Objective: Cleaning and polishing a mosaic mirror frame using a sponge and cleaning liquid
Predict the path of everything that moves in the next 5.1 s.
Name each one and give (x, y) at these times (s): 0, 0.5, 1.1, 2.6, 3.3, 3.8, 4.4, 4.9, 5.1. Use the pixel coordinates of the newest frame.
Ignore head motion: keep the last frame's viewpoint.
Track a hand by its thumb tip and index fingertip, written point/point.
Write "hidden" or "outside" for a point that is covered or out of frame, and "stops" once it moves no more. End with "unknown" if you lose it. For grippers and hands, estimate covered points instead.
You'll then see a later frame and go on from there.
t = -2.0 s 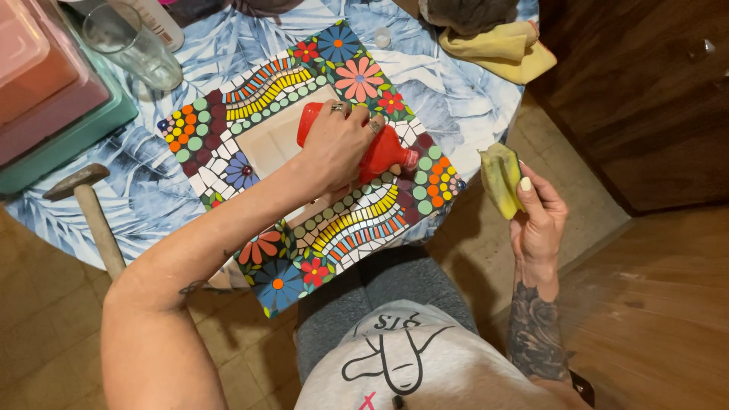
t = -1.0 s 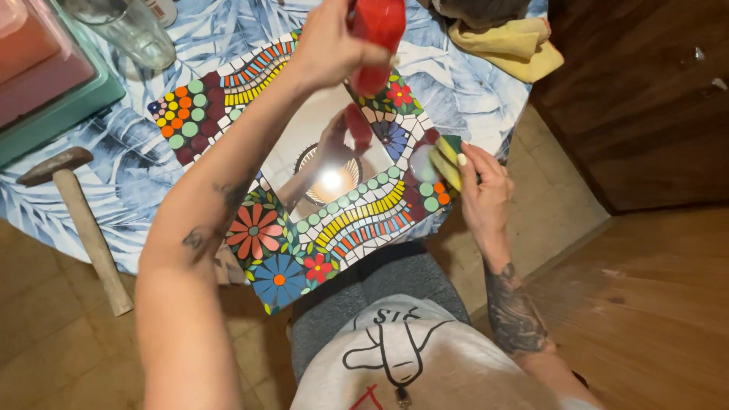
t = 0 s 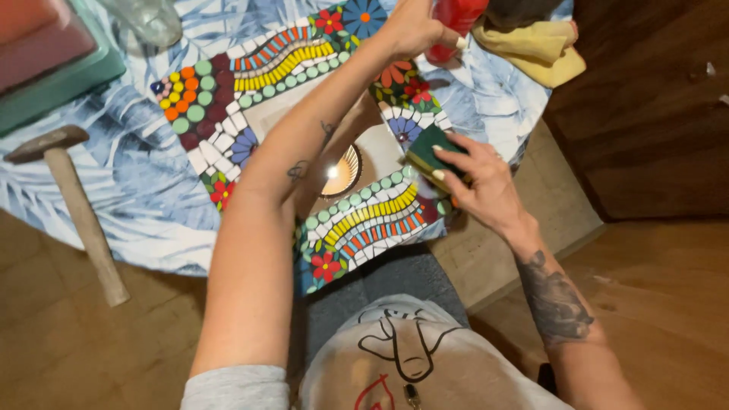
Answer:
red plastic bottle: (456, 18) (451, 48) stops
green and yellow sponge: (433, 157) (425, 182) (435, 178) (340, 247) (239, 301) (277, 276) (305, 319) (287, 366) (305, 366)
mosaic-framed mirror: (317, 139) (317, 139) (317, 139) (317, 139) (317, 139) (317, 139) (327, 154) stops
right hand: (443, 168)/(439, 146) (437, 191)/(432, 171) (443, 182)/(441, 161) (362, 262)/(345, 260) (261, 311)/(240, 312) (301, 292)/(276, 277) (331, 330)/(294, 331) (305, 392)/(282, 383) (314, 389)/(297, 380)

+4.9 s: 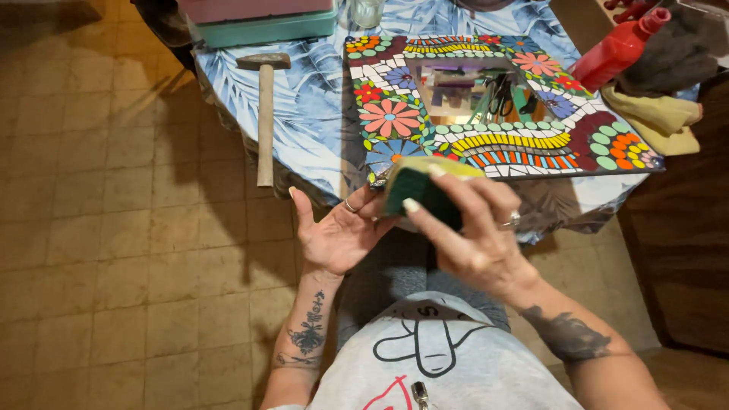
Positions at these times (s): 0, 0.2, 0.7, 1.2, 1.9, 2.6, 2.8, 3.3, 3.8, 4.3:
green and yellow sponge: (427, 191) (450, 192) (440, 189) (422, 203) (625, 183) outside (697, 188) (656, 168) (719, 130) outside
mosaic-framed mirror: (481, 91) (477, 93) (474, 95) (481, 94) (489, 98) (497, 99) (503, 98) (510, 83) (495, 79) (473, 89)
left hand: (290, 197)/(378, 183) (288, 193)/(375, 182) (286, 194)/(374, 184) (287, 197)/(379, 184) (299, 195)/(390, 191) (319, 210)/(411, 192) (323, 211)/(412, 189) (341, 197)/(421, 170) (353, 206)/(387, 180) (335, 226)/(350, 202)
right hand: (435, 225)/(411, 213) (449, 221)/(430, 210) (435, 213)/(424, 201) (421, 234)/(409, 223) (600, 217)/(604, 189) (708, 200)/(728, 183) (676, 204)/(701, 191) (654, 195)/(666, 169) (717, 158)/(704, 132) outside

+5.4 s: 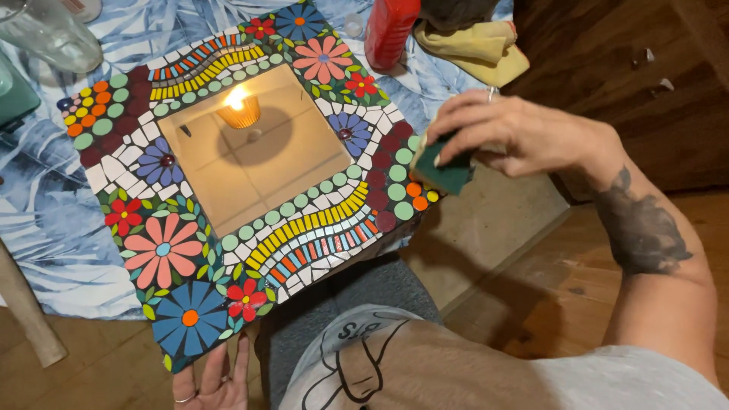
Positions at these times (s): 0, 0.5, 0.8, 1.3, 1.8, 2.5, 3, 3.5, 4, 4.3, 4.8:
green and yellow sponge: (442, 166) (437, 164) (441, 133) (415, 191) (409, 159) (370, 164) (365, 168) (381, 194) (389, 161) (397, 139) (400, 125)
mosaic-framed mirror: (254, 149) (254, 152) (254, 149) (260, 153) (258, 153) (256, 150) (250, 160) (241, 167) (242, 163) (247, 154) (248, 150)
left hand: outside/(183, 357) outside/(180, 362) outside/(180, 359) outside/(187, 361) outside/(190, 362) outside/(186, 359) outside/(178, 358) outside/(154, 374) outside/(158, 380) outside/(168, 363) outside/(173, 358)
right hand: (471, 150)/(439, 164) (478, 150)/(433, 160) (472, 118)/(434, 126) (451, 167)/(402, 179) (443, 152)/(396, 157) (417, 155)/(358, 163) (400, 170)/(355, 168) (413, 211)/(376, 198) (416, 189)/(385, 167) (419, 172)/(389, 152) (427, 152)/(394, 137)

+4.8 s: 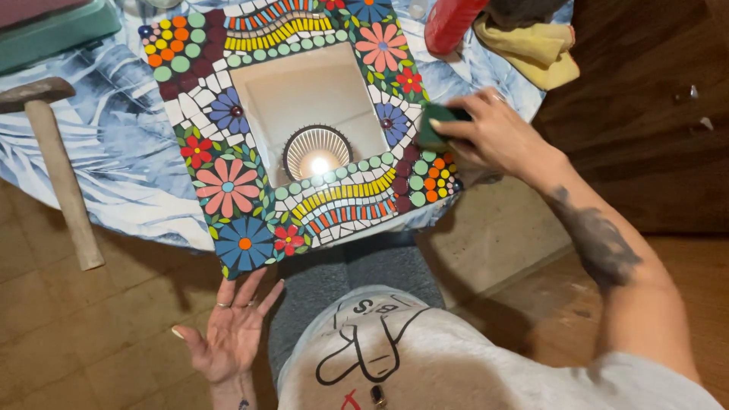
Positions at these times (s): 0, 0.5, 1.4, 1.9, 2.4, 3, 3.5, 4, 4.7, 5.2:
green and yellow sponge: (442, 126) (425, 173) (445, 165) (377, 178) (350, 220) (279, 199) (303, 190) (349, 174) (367, 116) (282, 224)
left hand: (179, 329)/(236, 271) (175, 326)/(233, 275) (174, 324)/(227, 278) (168, 320)/(223, 273) (154, 321)/(199, 281) (150, 317)/(191, 283) (159, 304)/(198, 274) (166, 299)/(205, 272) (174, 299)/(210, 272) (171, 304)/(206, 275)
right hand: (457, 155)/(434, 135) (447, 180)/(423, 165) (463, 185)/(437, 168) (399, 198)/(379, 187) (370, 226)/(345, 220) (303, 206)/(285, 206) (315, 202)/(301, 199) (367, 189)/(348, 182) (388, 130)/(371, 121) (300, 234)/(282, 232)

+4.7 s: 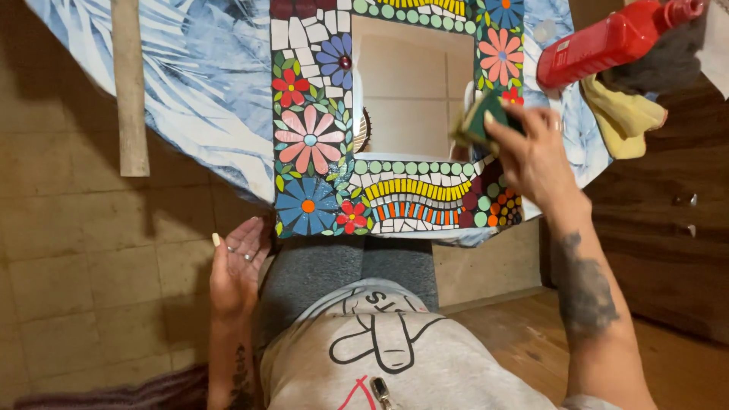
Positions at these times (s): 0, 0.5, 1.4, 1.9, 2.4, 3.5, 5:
green and yellow sponge: (484, 122) (385, 206) (392, 222) (332, 280) (513, 256) (250, 174) (359, 281)
mosaic-framed mirror: (411, 89) (411, 89) (408, 93) (416, 123) (411, 107) (419, 110) (420, 82)
left hand: (213, 238)/(251, 220) (209, 242)/(248, 221) (213, 258)/(276, 235) (209, 286)/(293, 270) (208, 271)/(286, 249) (229, 352)/(264, 294) (228, 368)/(267, 309)
right hand: (499, 144)/(487, 129) (402, 223)/(382, 214) (406, 243)/(388, 225) (338, 307)/(321, 288) (495, 266)/(504, 256) (297, 200)/(234, 186) (377, 307)/(354, 291)

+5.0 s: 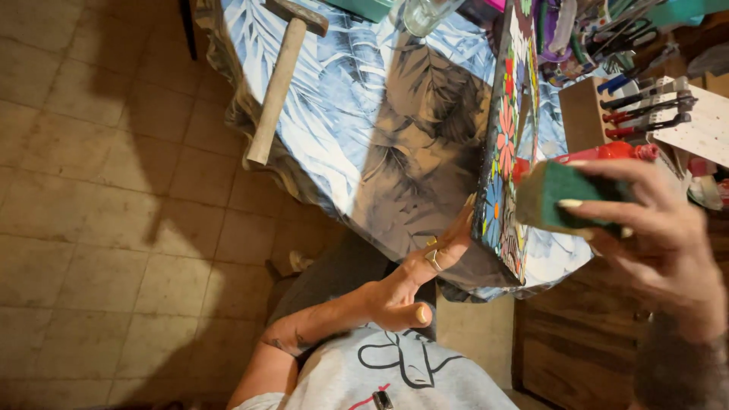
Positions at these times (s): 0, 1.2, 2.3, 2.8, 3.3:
green and yellow sponge: (566, 198) (536, 63) (527, 2) (534, 45) (542, 93)
left hand: (422, 315)/(477, 226) (426, 324)/(482, 229) (441, 342)/(496, 251) (431, 341)/(497, 255) (438, 339)/(491, 256)
right hand: (582, 234)/(566, 206) (556, 89)/(529, 66) (574, 16)/outside unknown

